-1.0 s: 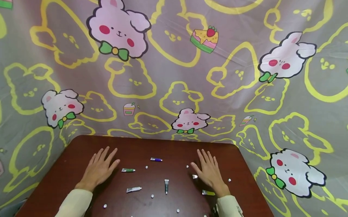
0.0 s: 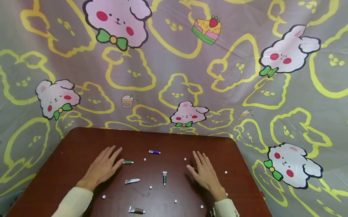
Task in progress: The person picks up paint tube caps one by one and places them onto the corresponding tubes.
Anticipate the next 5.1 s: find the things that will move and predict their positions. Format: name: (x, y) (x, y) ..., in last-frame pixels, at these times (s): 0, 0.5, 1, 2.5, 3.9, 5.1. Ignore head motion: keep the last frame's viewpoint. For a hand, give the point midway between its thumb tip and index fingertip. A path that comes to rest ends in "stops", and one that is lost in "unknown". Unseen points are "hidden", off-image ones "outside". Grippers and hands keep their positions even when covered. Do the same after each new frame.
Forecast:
white paint tube: (132, 181) (132, 181) (132, 181) (132, 181) (135, 182) (148, 186)
small white cap: (176, 201) (176, 201) (176, 201) (176, 201) hidden (173, 192)
left hand: (122, 155) (124, 160) (127, 164) (134, 180) (134, 182) (147, 187)
right hand: (191, 159) (187, 165) (183, 171) (173, 196) (176, 198) (173, 193)

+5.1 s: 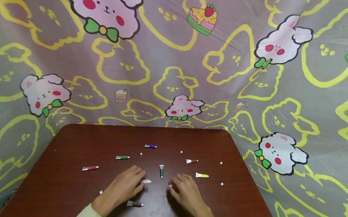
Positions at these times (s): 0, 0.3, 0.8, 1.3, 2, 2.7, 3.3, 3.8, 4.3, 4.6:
white paint tube: (145, 181) (148, 184) (151, 187) (153, 188) stops
small white cap: (170, 186) (169, 185) (166, 186) (162, 188) stops
left hand: (144, 182) (146, 185) (150, 188) (153, 190) (152, 192) (154, 191) (154, 190) (156, 191) stops
right hand: (170, 187) (168, 187) (165, 188) (161, 190) (157, 192) (159, 190) stops

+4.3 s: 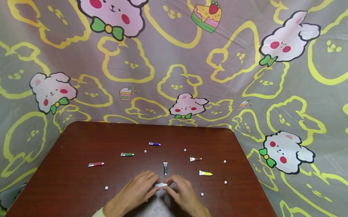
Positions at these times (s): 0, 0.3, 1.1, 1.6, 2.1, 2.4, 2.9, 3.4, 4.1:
white paint tube: (160, 185) (159, 186) (160, 187) (160, 189) (153, 179) (149, 172) (142, 169) (141, 170) hidden
small white cap: (165, 184) (165, 185) (166, 187) (162, 182) (159, 178) (154, 170) (146, 169) (145, 169) hidden
left hand: (159, 187) (160, 188) (160, 189) (160, 191) (152, 180) (147, 173) (140, 171) (139, 172) (149, 166)
right hand: (164, 187) (165, 187) (164, 190) (165, 191) (170, 189) (176, 189) (187, 190) (194, 190) (198, 192)

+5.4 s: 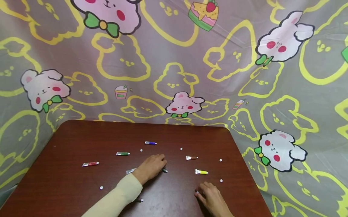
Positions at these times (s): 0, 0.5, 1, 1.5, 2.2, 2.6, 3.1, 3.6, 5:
dark teal paint tube: (164, 170) (167, 171) (167, 177) (166, 182) (166, 184) (167, 184) stops
small white cap: (197, 192) (193, 191) (189, 190) (185, 188) (179, 187) (177, 186) (175, 187) (175, 186) hidden
left hand: (162, 167) (164, 168) (164, 175) (164, 182) (164, 185) (164, 185) (166, 186) stops
right hand: (196, 194) (193, 191) (189, 189) (184, 189) (178, 188) (174, 188) (172, 189) (173, 190) (176, 187)

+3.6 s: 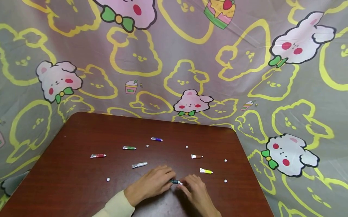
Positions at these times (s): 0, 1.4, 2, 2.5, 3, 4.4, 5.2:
left hand: (173, 183) (175, 183) (175, 183) (174, 181) (176, 182) (177, 181) (180, 181)
right hand: (178, 187) (182, 184) (181, 180) (179, 183) (182, 183) (183, 181) (187, 181)

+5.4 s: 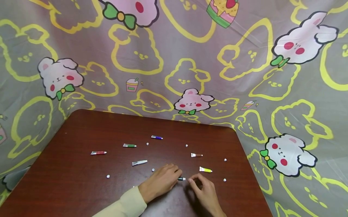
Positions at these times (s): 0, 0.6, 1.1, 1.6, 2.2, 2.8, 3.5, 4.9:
left hand: (178, 178) (178, 179) (177, 180) (181, 181) (193, 176) (202, 172) (204, 168) (208, 169)
right hand: (189, 181) (195, 183) (200, 184) (206, 184) (214, 185) (222, 183) (227, 180) (224, 182)

